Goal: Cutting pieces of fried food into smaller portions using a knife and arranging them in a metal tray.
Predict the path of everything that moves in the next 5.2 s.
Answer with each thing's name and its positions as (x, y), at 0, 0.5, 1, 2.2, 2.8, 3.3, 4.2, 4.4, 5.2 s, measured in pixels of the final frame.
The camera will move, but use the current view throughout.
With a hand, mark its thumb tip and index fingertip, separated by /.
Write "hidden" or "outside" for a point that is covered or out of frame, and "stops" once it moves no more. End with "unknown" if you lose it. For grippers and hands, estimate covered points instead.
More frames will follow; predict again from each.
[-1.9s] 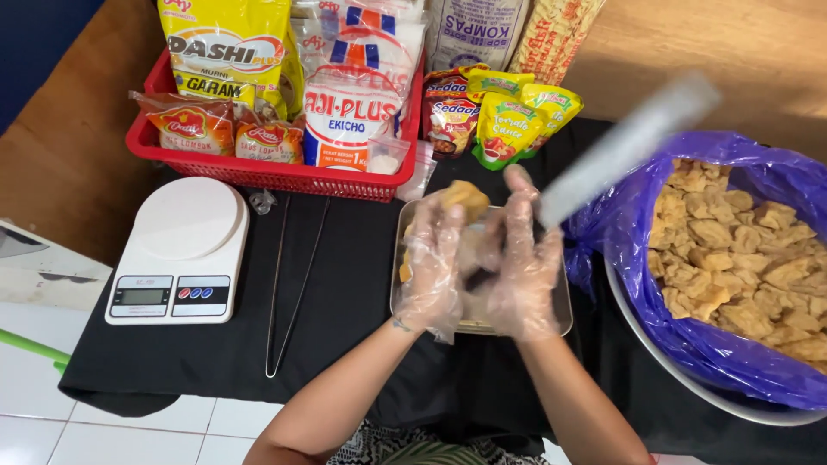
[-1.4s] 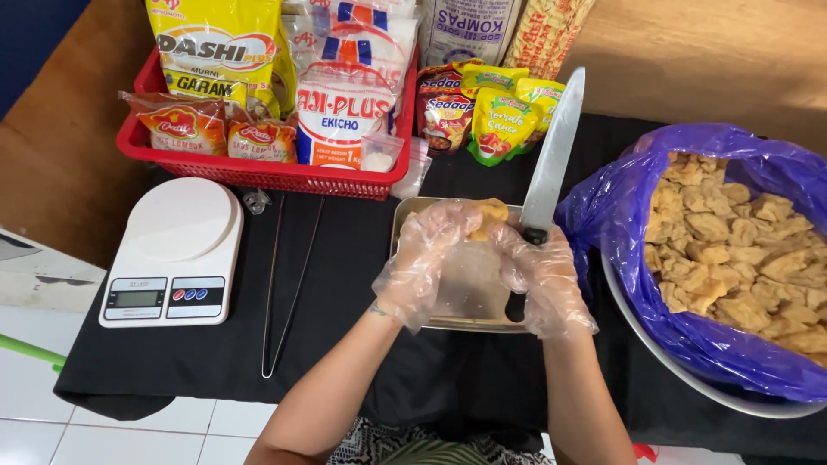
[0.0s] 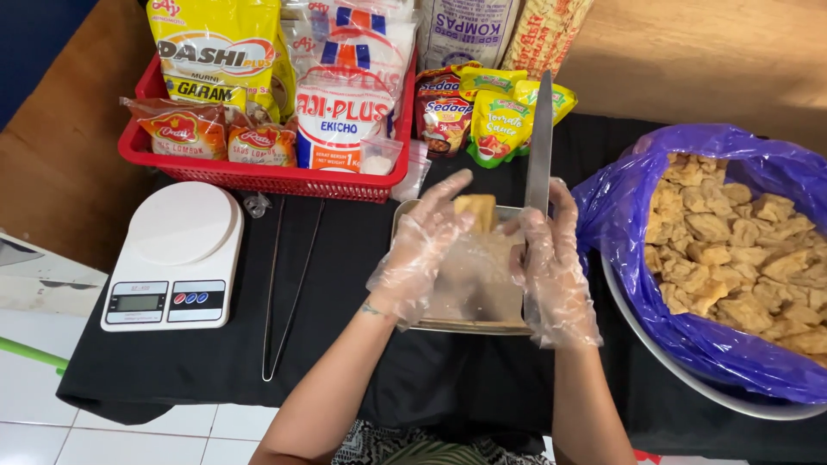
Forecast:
kitchen knife with black handle: (538, 187) (493, 250) (489, 262) (473, 260) (477, 262) (485, 262) (524, 217) (539, 214) (537, 209)
golden fried tofu piece: (474, 213) (452, 194) (460, 202) (465, 208) (457, 212) (459, 210) (477, 232) (484, 225) (488, 237)
left hand: (478, 221)/(464, 175) (447, 197)/(447, 174) (456, 205)/(464, 179) (454, 204)/(463, 184) (435, 201)/(458, 175) (438, 203)/(463, 180) (470, 225)/(488, 196) (478, 224)/(480, 196) (491, 236)/(487, 207)
right hand: (528, 216)/(544, 190) (496, 285)/(509, 237) (487, 293)/(503, 246) (476, 306)/(485, 252) (482, 295)/(495, 250) (483, 296)/(496, 253) (458, 234)/(487, 224) (487, 228)/(504, 232) (509, 231)/(511, 248)

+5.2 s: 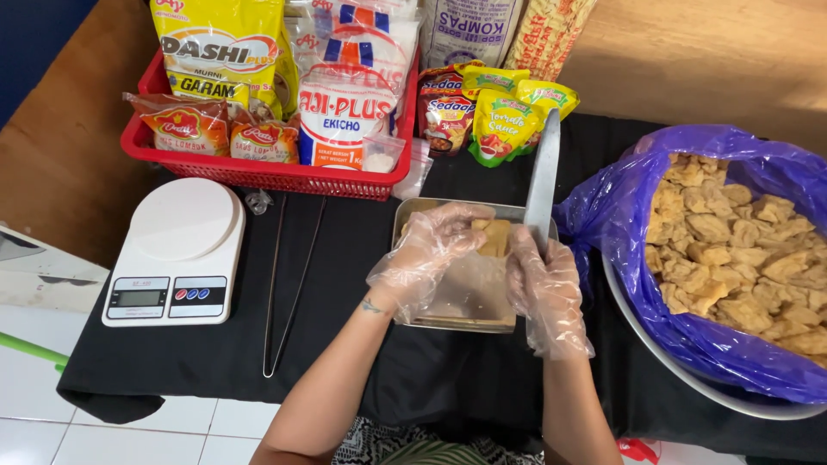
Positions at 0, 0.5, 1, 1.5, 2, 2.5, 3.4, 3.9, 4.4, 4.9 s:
kitchen knife with black handle: (539, 209) (571, 220) (561, 226) (555, 229) (568, 227) (557, 226) (726, 190) (679, 181) (691, 190) (755, 172)
golden fried tofu piece: (490, 236) (429, 275) (422, 299) stops
left hand: (493, 235)/(490, 206) (429, 273)/(427, 255) (429, 293)/(418, 291) (407, 293)/(412, 296) (385, 204)/(403, 213) (380, 203)/(377, 235) (385, 210)/(374, 245) (387, 210)/(376, 246) (387, 212)/(376, 247) (394, 194)/(387, 223)
right hand: (511, 230)/(513, 248) (533, 237)/(531, 256) (532, 243)/(522, 249) (528, 247)/(516, 245) (543, 242)/(526, 238) (538, 240)/(523, 257) (696, 225)/(708, 216) (678, 217)/(676, 178) (683, 221)/(704, 202) (674, 210)/(701, 200)

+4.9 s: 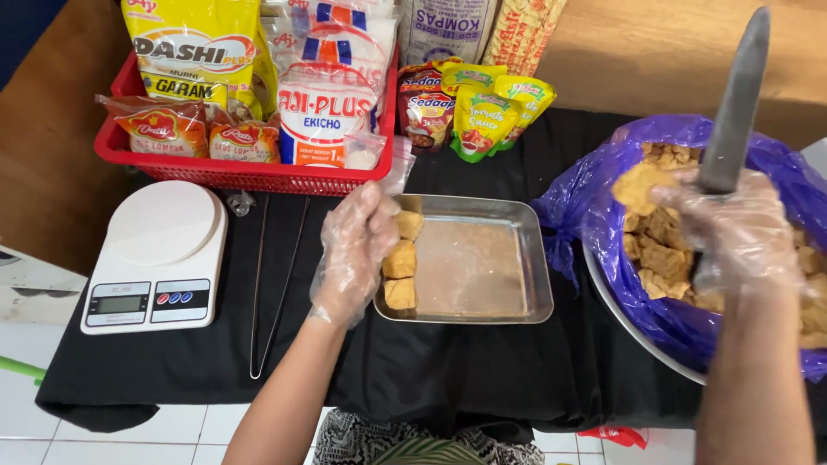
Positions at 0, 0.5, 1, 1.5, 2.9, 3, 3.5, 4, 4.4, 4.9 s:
kitchen knife with black handle: (724, 155) (542, 191) (515, 195) (481, 238) (489, 229) (490, 228) (497, 209) (461, 260) (476, 247) (452, 259)
golden fried tofu piece: (642, 187) (478, 187) (452, 198) (433, 191) (457, 212) (459, 214) (466, 228) (459, 217) (473, 216) (441, 195)
left hand: (376, 187)/(370, 217) (466, 213)/(461, 188) (449, 192)/(444, 181) (435, 181)/(425, 184) (465, 209)/(465, 202) (468, 208)/(467, 200) (493, 220)/(489, 220) (449, 210)/(460, 200) (457, 214)/(474, 211) (428, 194)/(439, 177)
right hand: (650, 194)/(675, 184) (489, 203)/(502, 203) (496, 203)/(493, 197) (480, 257)/(488, 226) (483, 263)/(511, 223) (483, 262)/(510, 222) (486, 249)/(516, 208) (464, 294)/(480, 246) (481, 288)/(492, 245) (455, 288)/(467, 238)

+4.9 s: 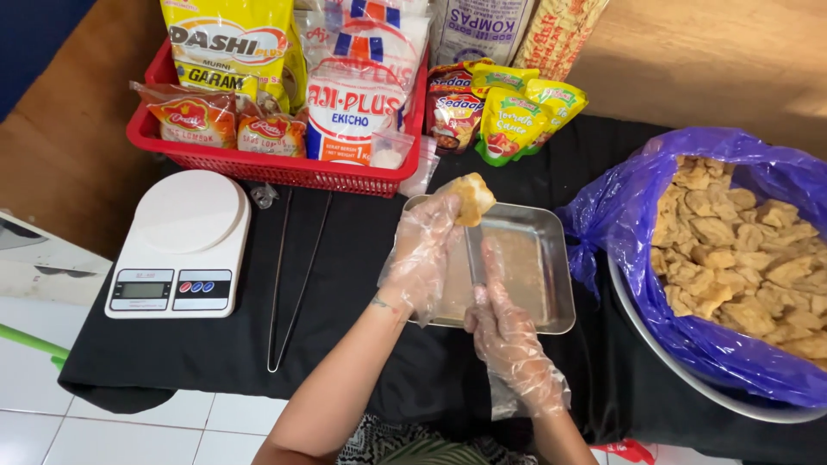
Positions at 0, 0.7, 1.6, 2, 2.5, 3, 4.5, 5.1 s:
kitchen knife with black handle: (476, 265) (483, 236) (478, 251) (489, 251) (499, 246) (546, 206) (549, 199) (468, 182)
golden fried tofu piece: (469, 199) (477, 210) (468, 211) (476, 211) (468, 214) (483, 232) (487, 227) (440, 220)
left hand: (456, 197)/(467, 180) (476, 208)/(482, 194) (464, 215)/(473, 184) (467, 215)/(470, 179) (468, 215)/(472, 179) (489, 233)/(492, 203) (486, 225)/(484, 195) (341, 173)/(362, 191)
right hand: (478, 294)/(492, 244) (481, 285)/(489, 227) (480, 290)/(492, 233) (489, 279)/(497, 237) (494, 268)/(526, 221) (484, 232)/(513, 199) (497, 228)/(517, 194) (448, 214)/(448, 186)

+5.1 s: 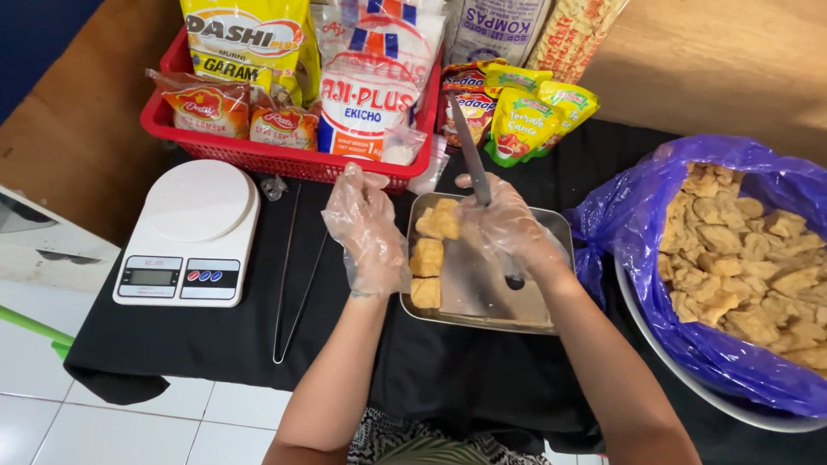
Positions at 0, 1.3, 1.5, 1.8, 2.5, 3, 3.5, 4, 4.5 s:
kitchen knife with black handle: (478, 181) (582, 222) (646, 235) (788, 268) (753, 279) (804, 273) (692, 210) (759, 206) (795, 207)
left hand: (354, 167)/(374, 186) (419, 179)/(429, 183) (426, 174)/(429, 210) (423, 174)/(428, 208) (422, 175)/(427, 204) (425, 177)/(428, 207) (439, 181)/(443, 211) stops
right hand: (457, 212)/(458, 185) (546, 244)/(544, 220) (607, 254)/(600, 244) (722, 279)/(736, 279) (697, 301)/(730, 296) (741, 289)/(755, 284) (700, 261)/(717, 245) (718, 221)/(726, 215) (736, 217)/(739, 213)

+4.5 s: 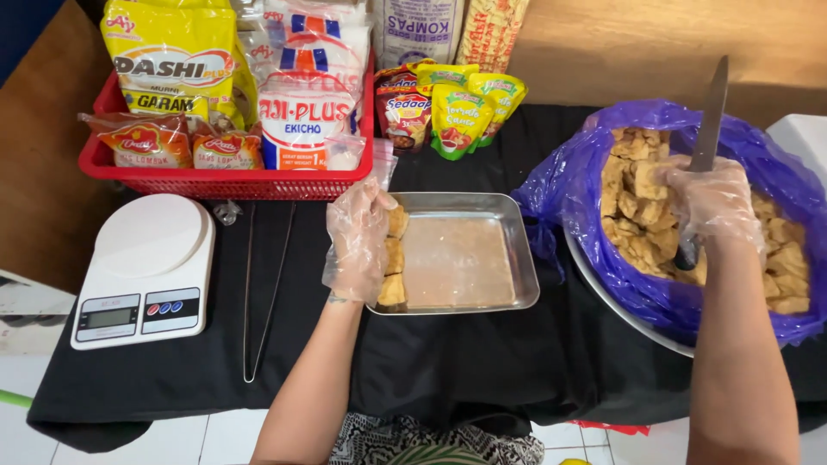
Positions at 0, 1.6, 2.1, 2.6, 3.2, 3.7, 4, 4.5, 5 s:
kitchen knife with black handle: (703, 158) (480, 208) (451, 270) (453, 262) (458, 217) (448, 259) (452, 257) (451, 255) (453, 231)
golden fried tofu piece: (651, 178) (405, 189) (407, 195) (424, 205) (443, 222) (443, 219) (438, 207) (444, 210) (449, 208)
left hand: (375, 179)/(385, 205) (406, 190)/(394, 157) (404, 192)/(406, 171) (424, 202)/(426, 185) (444, 219)/(442, 201) (436, 211)/(433, 196) (452, 222)/(444, 179) (440, 214)/(441, 179) (432, 223)/(448, 195)
right hand: (657, 175)/(658, 172) (471, 259)/(501, 212) (453, 323)/(470, 272) (448, 316)/(473, 265) (451, 279)/(476, 229) (447, 321)/(465, 270) (454, 315)/(466, 269) (451, 311)/(467, 263) (451, 281)/(470, 236)

